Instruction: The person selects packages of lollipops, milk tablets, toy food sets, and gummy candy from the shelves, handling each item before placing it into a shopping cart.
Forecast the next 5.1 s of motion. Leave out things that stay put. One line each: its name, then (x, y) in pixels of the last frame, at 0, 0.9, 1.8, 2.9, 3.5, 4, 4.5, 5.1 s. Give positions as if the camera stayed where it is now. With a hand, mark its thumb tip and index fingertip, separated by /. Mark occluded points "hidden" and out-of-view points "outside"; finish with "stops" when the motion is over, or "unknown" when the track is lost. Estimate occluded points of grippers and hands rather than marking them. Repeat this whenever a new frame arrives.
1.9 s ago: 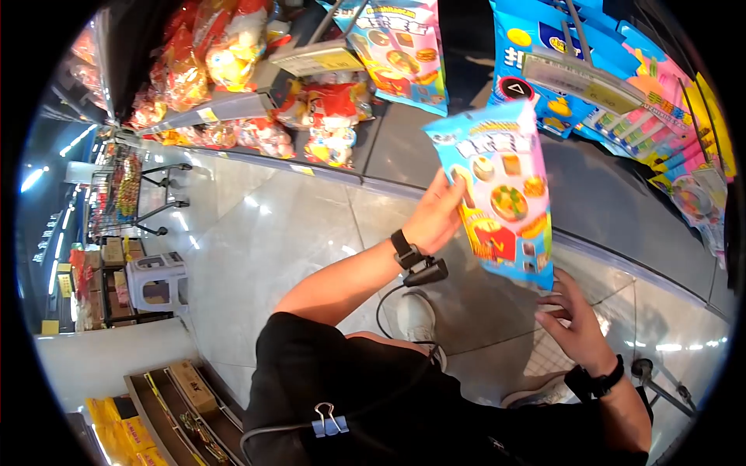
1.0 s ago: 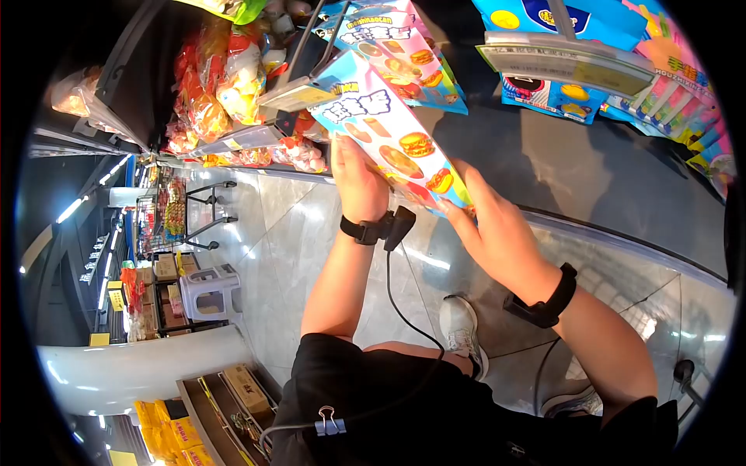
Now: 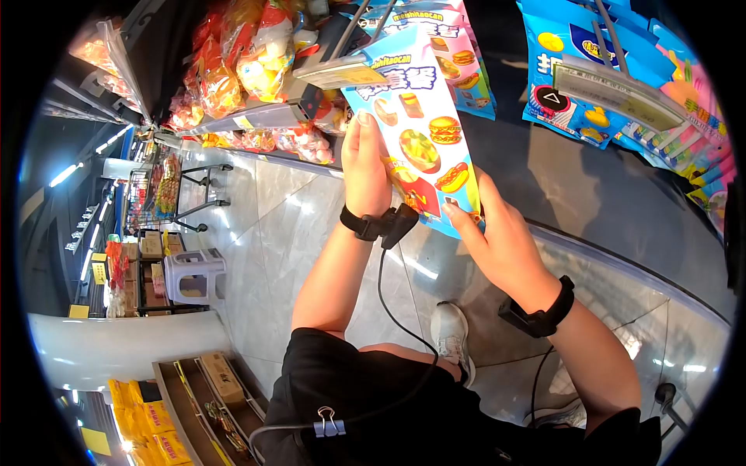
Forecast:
blue and pink toy food candy pack: (417, 130) (434, 63) hidden hidden hidden hidden hidden hidden
left hand: (360, 117)/(380, 103) (396, 51)/(395, 54) (528, 227)/(531, 176) unknown
right hand: (451, 208)/(467, 177) (549, 320)/(574, 255) (645, 439)/(682, 409) unknown

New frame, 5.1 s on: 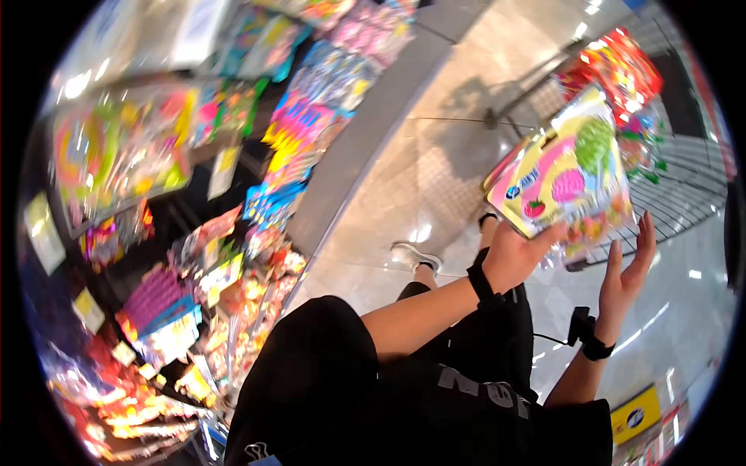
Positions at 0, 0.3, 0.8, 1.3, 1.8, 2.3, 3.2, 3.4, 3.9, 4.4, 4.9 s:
yellow and pink lollipop bag: (565, 175) (400, 259) (337, 285) (411, 235) (273, 354) (238, 417) (193, 356) (184, 349) (233, 349) (249, 345) (277, 272)
yellow and pink lollipop bag: (499, 175) (344, 231) (311, 302) (332, 306) (308, 413) (279, 437) (254, 395) (246, 382) (248, 360) (270, 332) (318, 342)
left hand: (562, 230)/(558, 206) (386, 296)/(387, 273) (327, 318)/(332, 313) (323, 323)/(322, 303) (290, 411)/(284, 393) (277, 440)/(267, 423) (257, 407)/(262, 395) (244, 393)/(254, 379) (231, 370)/(250, 351) (244, 347)/(269, 327) (293, 352)/(313, 339)
right hand: (620, 239)/(647, 217) (440, 297)/(450, 270) (362, 304)/(367, 296) (438, 275)/(450, 261) (350, 389)/(334, 369) (292, 437)/(276, 419) (285, 391)/(277, 370) (283, 386)/(283, 371) (301, 360)/(317, 336) (344, 348)/(355, 316) (362, 290)/(363, 280)

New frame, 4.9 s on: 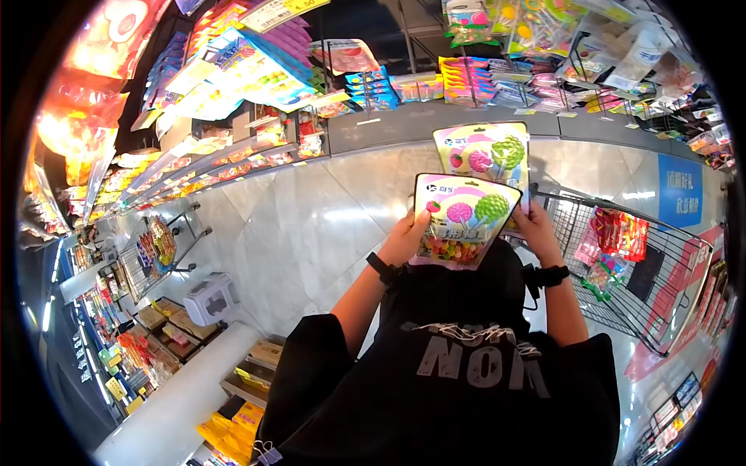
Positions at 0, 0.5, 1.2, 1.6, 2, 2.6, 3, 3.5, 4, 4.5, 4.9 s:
yellow and pink lollipop bag: (484, 154) (429, 108) (420, 82) (422, 79) (422, 79) (415, 62) (412, 57) (421, 46) stops
yellow and pink lollipop bag: (462, 219) (443, 168) (435, 137) (434, 136) (430, 136) (420, 135) (413, 150) (413, 126) (415, 105) (415, 99) (412, 87)
left hand: (428, 211)/(436, 215) (416, 161)/(407, 146) (405, 136)/(390, 113) (405, 134)/(413, 135) (403, 134)/(391, 113) (397, 136)/(389, 121) (389, 155)/(389, 147) (387, 130)/(398, 135) (385, 103)/(396, 103) (385, 96)/(396, 100) (389, 87)/(392, 87)
right hand: (512, 211)/(510, 207) (462, 164)/(464, 151) (443, 121)/(442, 116) (443, 118)/(443, 116) (442, 118)/(441, 117) (435, 85)/(435, 81) (429, 65)/(440, 55) (452, 105)/(449, 98) (441, 116)/(441, 105) (439, 110)/(439, 103) (437, 97)/(437, 91)

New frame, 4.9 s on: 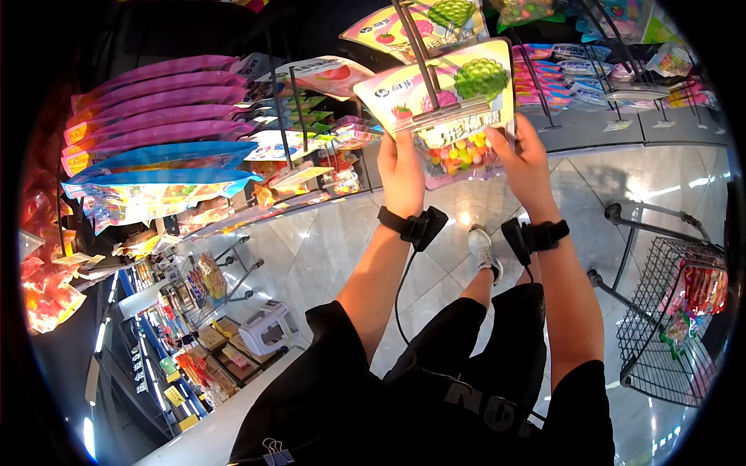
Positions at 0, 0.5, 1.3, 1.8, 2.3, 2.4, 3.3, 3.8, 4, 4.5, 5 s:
yellow and pink lollipop bag: (445, 114) (433, 55) (425, 48) stops
red Sugus candy bag: (708, 288) (708, 288) (708, 288) (708, 288) (708, 288) (708, 288) (713, 280) hidden hidden hidden outside
left hand: (402, 126)/(412, 120) (420, 78)/(397, 67) (469, 262)/(463, 232) (598, 330)/(607, 309) (692, 359)/(701, 343) (693, 357)/(701, 341) (632, 439)/(647, 420) (624, 462)/(653, 438) unknown
right hand: (492, 131)/(491, 117) (478, 63)/(494, 58) unknown

